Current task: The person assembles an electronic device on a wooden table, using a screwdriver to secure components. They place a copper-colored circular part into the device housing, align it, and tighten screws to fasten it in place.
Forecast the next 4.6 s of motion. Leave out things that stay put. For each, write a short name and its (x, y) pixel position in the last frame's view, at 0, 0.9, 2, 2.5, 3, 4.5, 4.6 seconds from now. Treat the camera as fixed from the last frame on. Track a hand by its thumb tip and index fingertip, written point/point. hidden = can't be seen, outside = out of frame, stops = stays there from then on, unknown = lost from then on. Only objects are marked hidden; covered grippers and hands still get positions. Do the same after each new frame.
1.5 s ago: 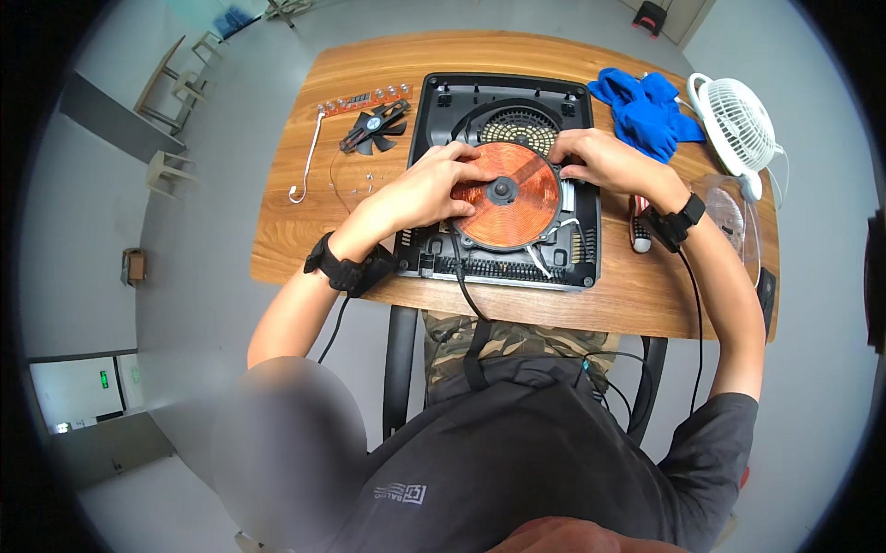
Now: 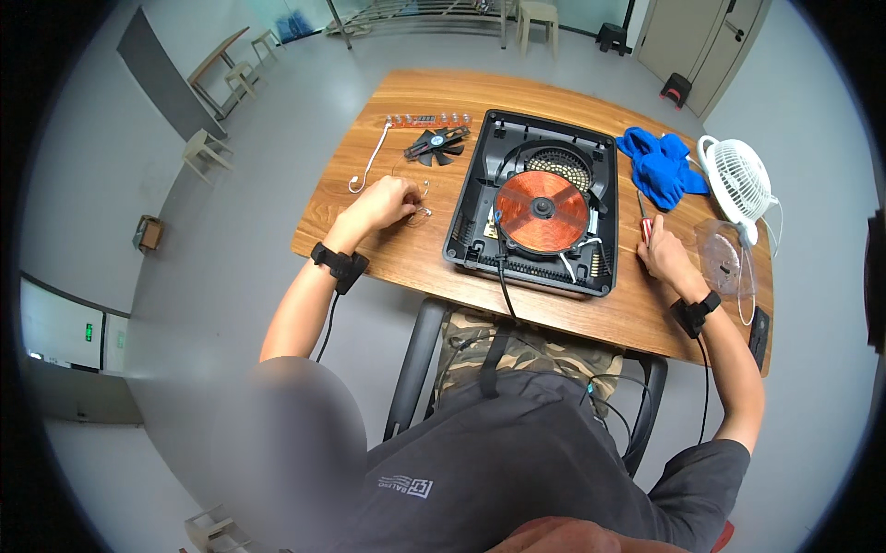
stars-and-stripes screwdriver: (647, 227) (599, 166) (580, 193) (569, 177) (539, 183) (523, 197) (521, 200)
left hand: (413, 207)/(416, 199) (455, 179)/(452, 173) (510, 215)/(507, 206) (517, 239)/(514, 230) (513, 244)/(514, 233) (514, 230)/(507, 210) (513, 230)/(503, 209)
right hand: (642, 241)/(656, 225) (615, 176)/(608, 157) (596, 198)/(590, 181) (545, 187)/(555, 153) (528, 192)/(539, 160) (515, 199)/(512, 168) (516, 200)/(509, 169)

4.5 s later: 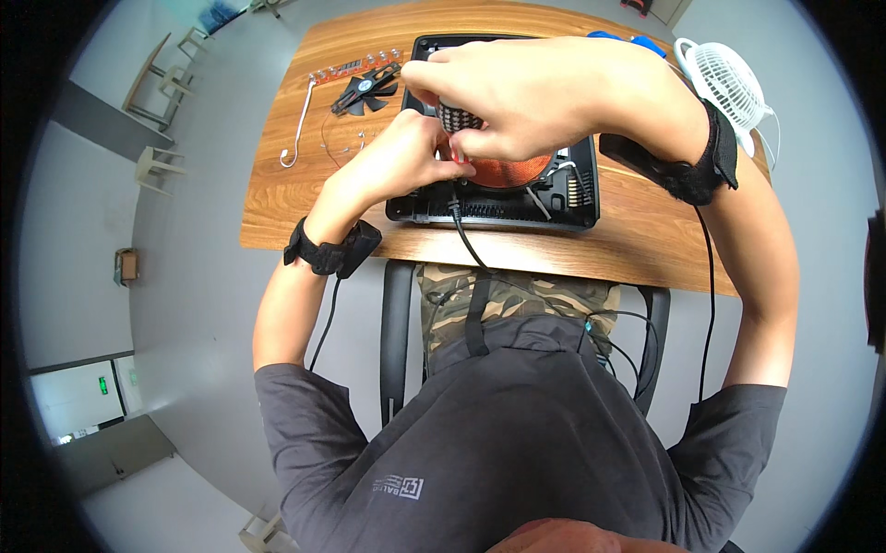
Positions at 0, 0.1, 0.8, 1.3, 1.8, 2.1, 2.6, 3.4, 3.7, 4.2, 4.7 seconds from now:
stars-and-stripes screwdriver: (458, 133) (456, 136) (451, 125) (439, 122) (444, 116) (440, 119) (432, 126) (458, 145) (458, 156) (452, 144) (444, 133)
left hand: (466, 169)/(454, 147) (465, 169)/(448, 147) (462, 159)/(442, 138) (464, 149)/(453, 128) (460, 158)/(456, 130) (463, 157)/(461, 123) (449, 162)/(443, 137) (443, 157)/(444, 134) (452, 162)/(452, 141) (448, 152)/(447, 140) (455, 156)/(452, 143)
right hand: (449, 137)/(439, 99) (450, 138)/(435, 101) (456, 125)/(452, 96) (446, 120)/(432, 92) (439, 125)/(451, 96) (438, 131)/(446, 117) (436, 140)/(445, 111) (437, 130)/(467, 108) (451, 139)/(455, 125) (447, 129)/(458, 114) (458, 125)/(459, 114)

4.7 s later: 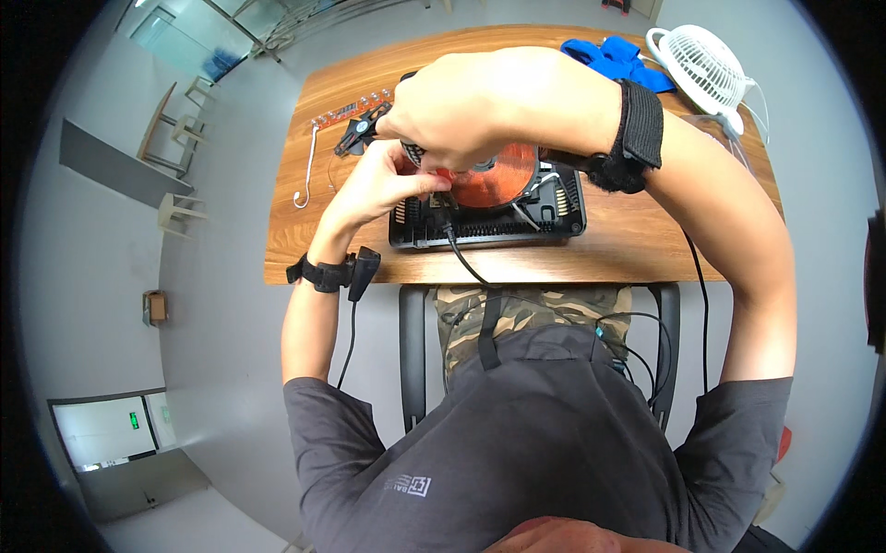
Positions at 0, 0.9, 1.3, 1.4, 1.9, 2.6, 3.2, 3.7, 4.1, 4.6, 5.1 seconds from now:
right hand: (437, 155)/(438, 144) (430, 160)/(442, 145) (409, 163)/(435, 131) (418, 163)/(431, 135) (422, 157)/(434, 128) (422, 163)/(437, 153) (425, 160)/(440, 140) (422, 164)/(445, 146) (413, 161)/(440, 142) (426, 176)/(451, 141) (418, 162)/(444, 138)

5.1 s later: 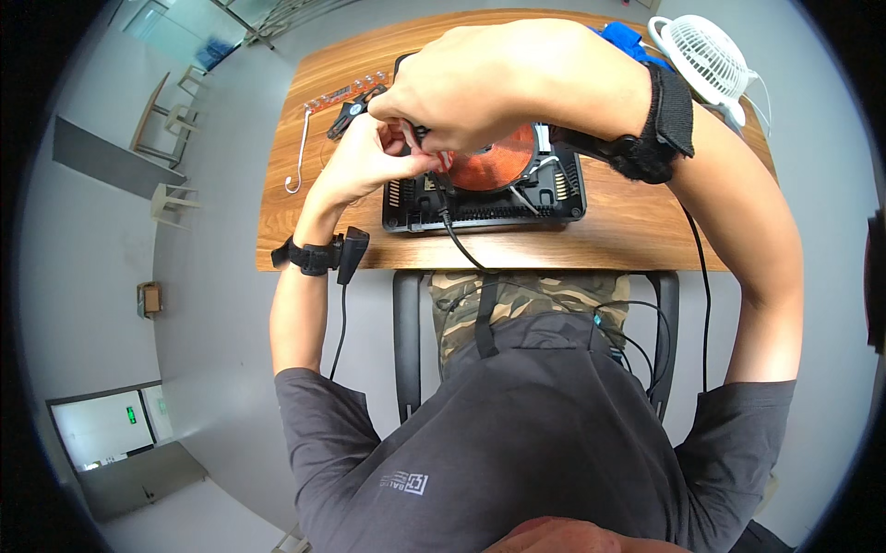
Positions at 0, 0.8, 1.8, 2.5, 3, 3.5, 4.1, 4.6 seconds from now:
stars-and-stripes screwdriver: (421, 144) (435, 174) (438, 157) (436, 148) (431, 116) (459, 84) (475, 61) (484, 61)
left hand: (428, 165)/(430, 142) (429, 179)/(428, 137) (444, 192)/(451, 147) (448, 199)/(461, 157) (441, 167)/(441, 155) (387, 143)/(386, 135) (341, 175)/(342, 165) (342, 175)/(341, 172)
right hand: (408, 145)/(435, 120) (408, 158)/(420, 147) (412, 148)/(433, 122) (399, 135)/(441, 107) (397, 97)/(463, 66) (458, 77)/(473, 41) (476, 43)/(495, 20) (485, 44)/(504, 27)

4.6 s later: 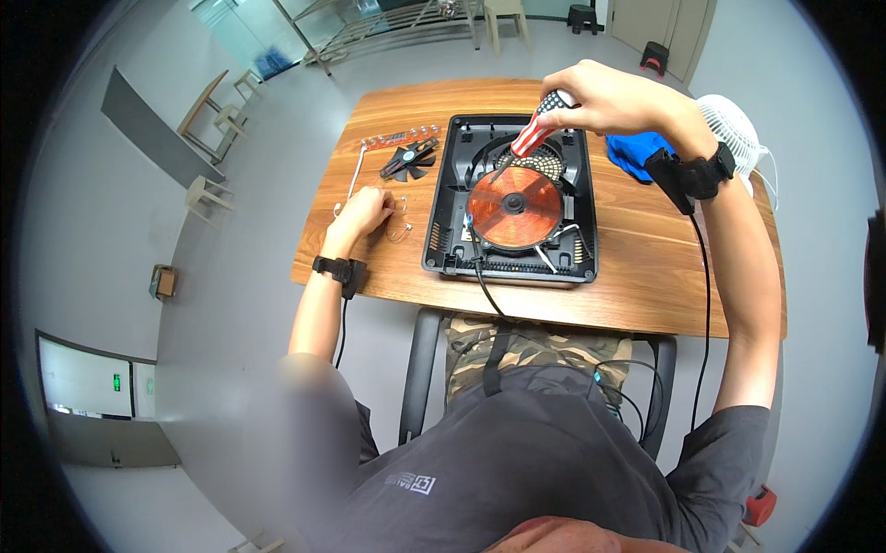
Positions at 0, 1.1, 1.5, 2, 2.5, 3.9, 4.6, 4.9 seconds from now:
stars-and-stripes screwdriver: (533, 135) (553, 127) (554, 127) (551, 134) (558, 112) (578, 137) (569, 140) (568, 141)
small metal screw: hidden (496, 178) (495, 177) (496, 179) (533, 163) hidden hidden hidden
left hand: (388, 210)/(387, 206) (491, 181)/(495, 179) (489, 181)/(495, 178) (491, 183)/(496, 180) (530, 167)/(533, 164) (533, 202)/(544, 181) stops
right hand: (536, 122)/(553, 107) (562, 114)/(576, 104) (565, 115)/(577, 104) (562, 121)/(579, 112) (546, 91)/(571, 81) (564, 126)/(593, 110) (557, 126)/(586, 112) (555, 128)/(583, 113)

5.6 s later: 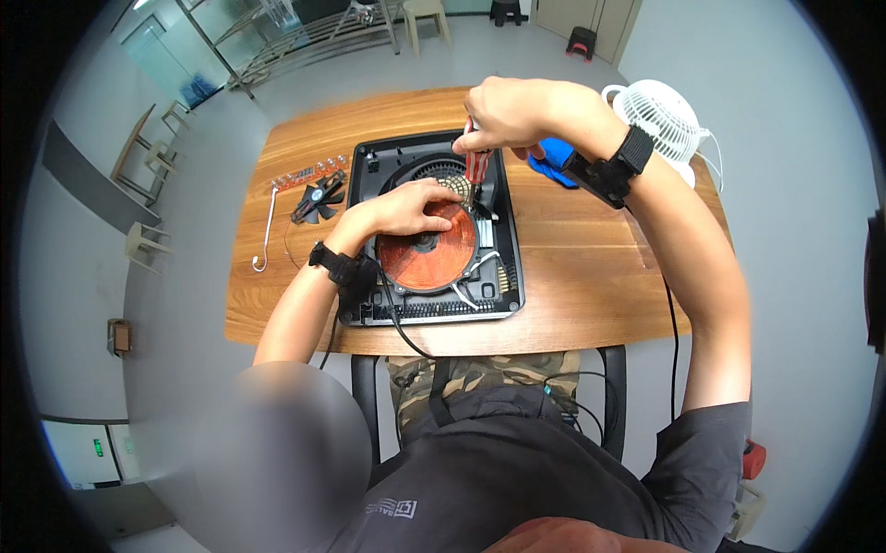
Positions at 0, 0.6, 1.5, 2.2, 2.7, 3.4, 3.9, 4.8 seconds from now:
stars-and-stripes screwdriver: (476, 156) (468, 148) (458, 143) (463, 145) (472, 150) (475, 150) (473, 150) (481, 160)
left hand: (450, 227)/(460, 200) (481, 173)/(473, 158) (478, 171)/(466, 144) (482, 167)/(474, 144) (485, 169)/(479, 141) (482, 174)/(472, 141) (477, 170)/(478, 156) (481, 178)/(487, 162)
right hand: (458, 146)/(505, 144) (449, 145)/(481, 121) (453, 146)/(446, 125) (456, 148)/(453, 128) (446, 147)/(486, 135) (470, 159)/(467, 136) (456, 147)/(477, 135) (460, 148)/(493, 138)

